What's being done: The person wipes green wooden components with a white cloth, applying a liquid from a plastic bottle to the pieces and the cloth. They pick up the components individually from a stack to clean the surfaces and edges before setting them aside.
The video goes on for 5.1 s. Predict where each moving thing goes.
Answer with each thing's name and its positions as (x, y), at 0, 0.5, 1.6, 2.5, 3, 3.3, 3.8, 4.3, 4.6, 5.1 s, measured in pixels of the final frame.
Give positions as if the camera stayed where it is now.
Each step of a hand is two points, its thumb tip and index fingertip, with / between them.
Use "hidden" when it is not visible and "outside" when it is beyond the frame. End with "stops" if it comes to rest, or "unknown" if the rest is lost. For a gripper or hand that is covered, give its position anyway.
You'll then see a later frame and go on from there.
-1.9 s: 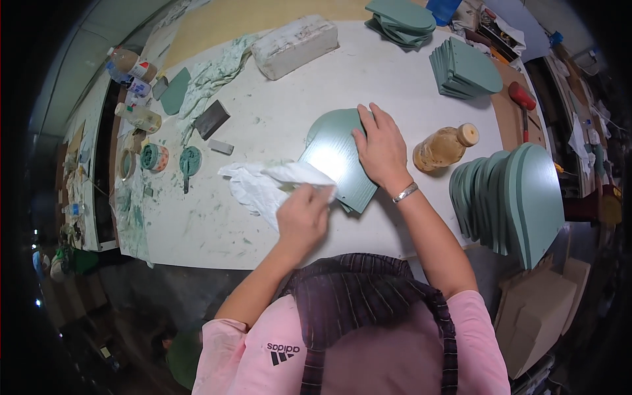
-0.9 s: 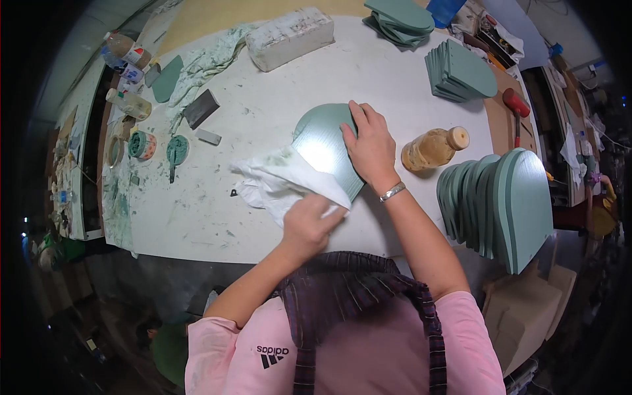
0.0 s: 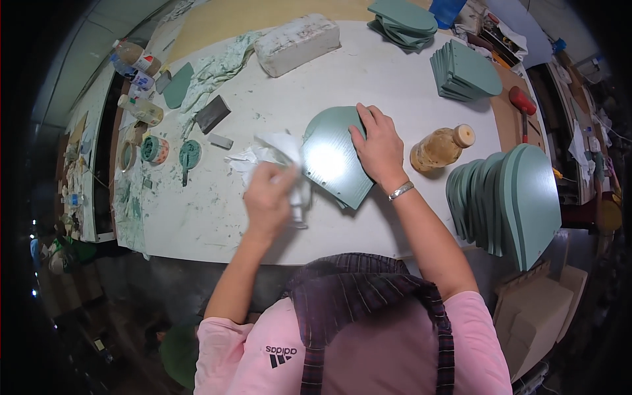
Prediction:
white wiping cloth: (275, 158) (267, 157) (274, 183) (274, 164) (277, 196) (276, 197) (287, 199) (272, 212) (247, 186) (276, 245)
green arched wooden panel: (341, 156) (341, 156) (351, 186) (338, 221) (350, 256) (350, 256) (355, 266) (343, 220) (338, 236) (334, 244)
left hand: (277, 182)/(291, 167) (292, 186)/(303, 169) (251, 187)/(263, 174) (289, 186)/(291, 175) (353, 196)/(351, 191) (351, 196)/(350, 195) (362, 213)/(362, 211) (248, 175)/(248, 173) (317, 185)/(316, 180) (337, 193)/(343, 184)
right hand: (353, 130)/(362, 108) (354, 131)/(362, 107) (383, 188)/(378, 168) (360, 230)/(351, 200) (353, 238)/(346, 208) (352, 239)/(345, 210) (352, 236)/(347, 212) (373, 226)/(362, 196) (362, 235)/(351, 207) (357, 248)/(347, 219)

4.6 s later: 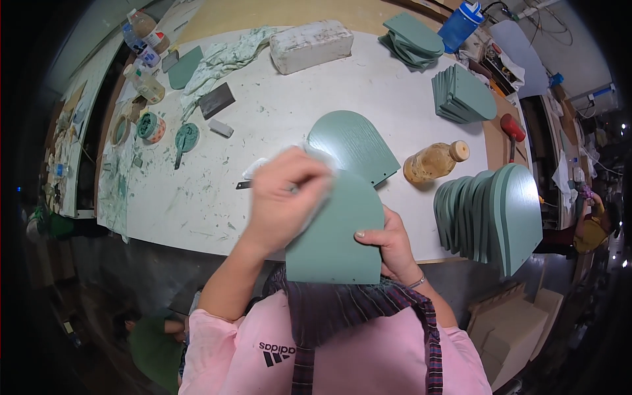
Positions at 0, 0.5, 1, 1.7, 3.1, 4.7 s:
white wiping cloth: (257, 170) (275, 234) (274, 233) hidden hidden (284, 181)
green arched wooden panel: (336, 232) (331, 239) (328, 240) hidden (354, 218) (354, 251)
left hand: (326, 178)/(326, 173) (341, 189)/(346, 181) (341, 187)/(345, 185) (352, 172)/(351, 167) (346, 179)/(364, 172) (351, 198)/(359, 195)
right hand: (359, 232)/(349, 205) (354, 245)/(345, 217) (350, 245)/(342, 219) (328, 207)/(332, 186) (355, 240)/(365, 212) (381, 262)/(375, 234)

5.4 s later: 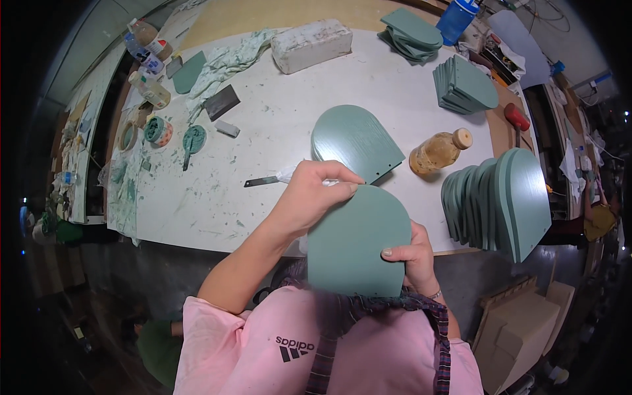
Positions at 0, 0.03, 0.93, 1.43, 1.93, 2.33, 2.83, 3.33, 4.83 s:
white wiping cloth: (287, 175) (287, 175) (298, 233) (313, 199) (305, 181) (307, 189) (305, 244) (308, 199) (304, 234)
green arched wooden panel: (357, 241) (356, 241) (356, 228) (385, 182) (423, 206) (408, 241) (367, 230) (390, 196) (373, 211)
left hand: (353, 190)/(362, 187) (353, 189)/(362, 187) (335, 162)/(340, 161) (321, 180)/(322, 162) (283, 145)/(288, 135) (419, 218)/(441, 181) (360, 154)/(351, 158) (387, 193)/(400, 167) (330, 180)/(337, 189)
right hand: (386, 250)/(378, 223) (386, 250)/(377, 223) (387, 235)/(375, 206) (418, 175)/(410, 158) (425, 177)/(398, 168) (382, 199)/(343, 204) (408, 214)/(377, 201) (414, 213)/(399, 182) (409, 221)/(393, 192)

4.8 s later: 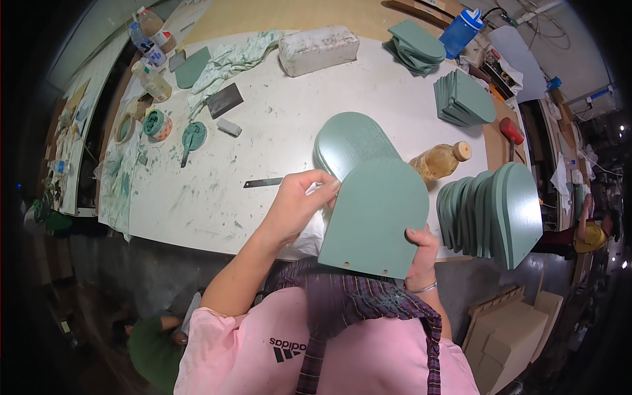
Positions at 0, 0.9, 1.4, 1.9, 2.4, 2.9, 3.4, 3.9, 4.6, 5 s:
white wiping cloth: (309, 238) (329, 252) (332, 253) (321, 240) (311, 225) (304, 232) (300, 233) (297, 234) (302, 232) (296, 220)
green arched wooden panel: (375, 217) (401, 204) (404, 209) (392, 219) (364, 242) (361, 243) (358, 243) (356, 238) (356, 235) (352, 230)
left hand: (338, 185)/(343, 194) (344, 226)/(352, 219) (345, 229)/(349, 224) (339, 219)/(343, 211) (348, 184)/(343, 186) (347, 185)/(342, 190) (343, 187)/(338, 192) (341, 188)/(336, 188) (338, 181)/(333, 186) (319, 166)/(312, 176)
right hand: (411, 229)/(395, 200) (432, 222)/(425, 191) (435, 232)/(431, 193) (426, 240)/(416, 208) (397, 257)/(382, 236) (394, 253)/(377, 236) (390, 248)/(373, 231) (387, 244)/(370, 227) (389, 239)/(371, 224) (388, 228)/(374, 214)

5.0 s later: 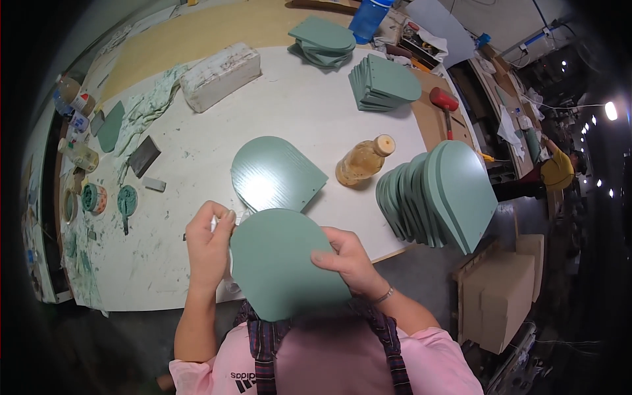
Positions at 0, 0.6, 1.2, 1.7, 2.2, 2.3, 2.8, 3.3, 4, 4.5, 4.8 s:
white wiping cloth: (227, 272) (275, 244) (386, 263) (171, 248) (217, 213) (195, 205) (208, 199) (240, 232) (269, 266) (207, 213) (238, 241)
green arched wooden panel: (284, 263) (479, 188) (468, 193) (478, 189) stops
green arched wooden panel: (276, 175) (276, 175) (276, 175) (276, 175) (277, 177) (283, 185) (293, 232) (336, 206) (309, 262) (310, 273) (303, 267)
left hand: (232, 212)/(230, 223) (357, 251)/(356, 224) (413, 235)/(413, 203) (246, 162)/(237, 133) (206, 170)/(206, 156) (263, 176)/(271, 154) (285, 175)/(291, 166) (350, 257)/(361, 224) (291, 191)/(276, 205) (327, 210)/(322, 199) (246, 182)/(249, 184)
right hand: (316, 255)/(301, 241) (494, 156)/(485, 146) (490, 180)/(491, 162) (299, 183)/(311, 152) (299, 170)/(314, 147) (301, 173)/(315, 162) (321, 230)/(334, 220) (297, 269)/(294, 254) (335, 259)/(309, 242) (328, 273)/(310, 245) (339, 283)/(319, 260)

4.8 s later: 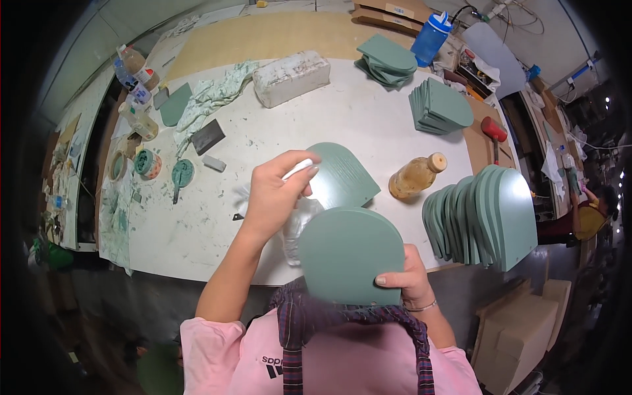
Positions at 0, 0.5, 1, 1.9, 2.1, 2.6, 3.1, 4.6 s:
white wiping cloth: (296, 222) (265, 205) (264, 200) (267, 195) (284, 206) (258, 202) (259, 207) (266, 207)
green arched wooden panel: (352, 257) (345, 259) (339, 258) (335, 240) (333, 236) (342, 216) (337, 235) (333, 200)
left hand: (316, 171)/(317, 173) (356, 216)/(351, 206) (355, 201)/(341, 206) (301, 206)/(302, 204) (292, 193)/(296, 188) (308, 196)/(313, 202) (317, 202)/(328, 191) (303, 232)/(311, 218)
right hand: (380, 279)/(366, 255) (378, 273)/(359, 249) (368, 268)/(348, 248) (366, 250)/(344, 233) (366, 246)/(343, 230) (379, 227)/(358, 201) (369, 247)/(354, 221) (357, 194)/(373, 168)

